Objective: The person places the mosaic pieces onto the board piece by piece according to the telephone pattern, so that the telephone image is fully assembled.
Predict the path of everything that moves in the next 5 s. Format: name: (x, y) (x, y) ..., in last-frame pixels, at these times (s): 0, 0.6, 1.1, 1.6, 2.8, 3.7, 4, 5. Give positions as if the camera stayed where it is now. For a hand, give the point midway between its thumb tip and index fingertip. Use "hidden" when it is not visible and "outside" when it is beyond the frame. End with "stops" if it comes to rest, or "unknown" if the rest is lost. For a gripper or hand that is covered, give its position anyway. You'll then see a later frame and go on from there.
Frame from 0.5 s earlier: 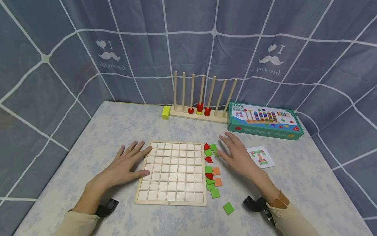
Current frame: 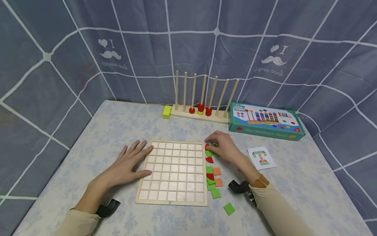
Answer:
red quarter-circle tile: (207, 147) (209, 145) (197, 141) (168, 147) (161, 152) stops
green square tile: (213, 146) (213, 146) (213, 146) (213, 146) hidden (216, 147) (215, 146) (167, 150)
right hand: (203, 145) (204, 149) (194, 140) (165, 145) (188, 145) (212, 149) (211, 148) (164, 147)

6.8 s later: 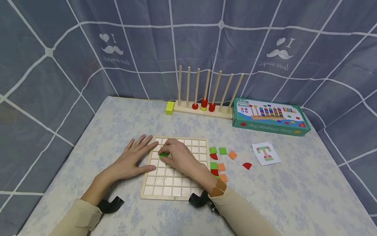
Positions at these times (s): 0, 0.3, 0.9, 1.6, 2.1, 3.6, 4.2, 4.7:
green square tile: (213, 150) (213, 150) (213, 150) (213, 150) (213, 148) (172, 148) stops
right hand: (156, 157) (158, 156) (181, 141) (211, 151) (211, 149) (172, 148) (202, 144) (219, 149)

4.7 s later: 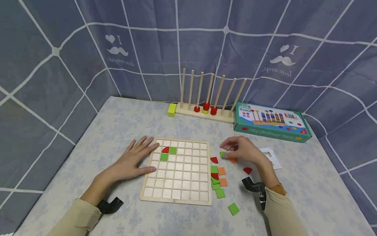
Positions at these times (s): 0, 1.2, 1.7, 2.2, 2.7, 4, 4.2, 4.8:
green square tile: (223, 155) (190, 153) (180, 150) stops
orange square tile: (233, 160) (233, 160) (233, 160) (233, 160) (233, 160) (232, 159) (232, 158) (211, 154)
right hand: (220, 152) (186, 154) (176, 152) (176, 153) (186, 152) (230, 159) (229, 159) (207, 156)

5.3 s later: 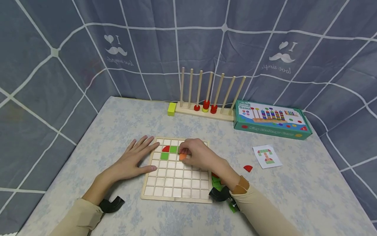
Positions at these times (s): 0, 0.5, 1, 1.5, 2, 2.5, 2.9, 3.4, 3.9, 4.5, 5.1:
red quarter-circle tile: (215, 157) (215, 157) (215, 157) (215, 157) (215, 157) (214, 157) (215, 156) (205, 149) (197, 150) stops
right hand: (179, 158) (176, 159) (177, 159) (180, 160) (205, 154) (212, 158) (211, 157) (203, 148) (197, 148) (195, 152) (209, 158)

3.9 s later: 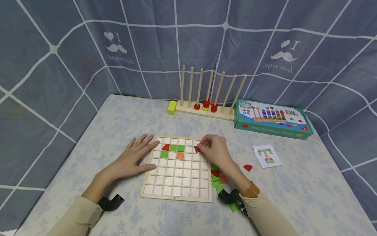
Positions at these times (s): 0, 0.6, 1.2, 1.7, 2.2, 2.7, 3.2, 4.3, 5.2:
green square tile: (214, 167) (214, 167) (214, 167) (214, 166) (211, 161) (192, 147) (187, 149) stops
right hand: (197, 147) (195, 151) (209, 158) (212, 167) (209, 160) (192, 144) (186, 149) (218, 163) (216, 169)

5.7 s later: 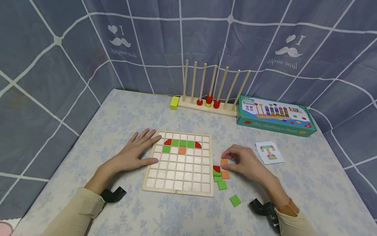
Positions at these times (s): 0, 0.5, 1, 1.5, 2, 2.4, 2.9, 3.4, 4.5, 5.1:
orange square tile: (224, 162) (218, 154) (188, 153) (181, 157) stops
red quarter-circle tile: (217, 168) (217, 168) (217, 168) (217, 168) (217, 168) (217, 168) (216, 168) (217, 167) (190, 164) (188, 166)
right hand: (220, 164) (213, 156) (184, 156) (177, 159) (192, 158) (212, 163) (213, 169) (214, 170) (189, 164) (186, 169)

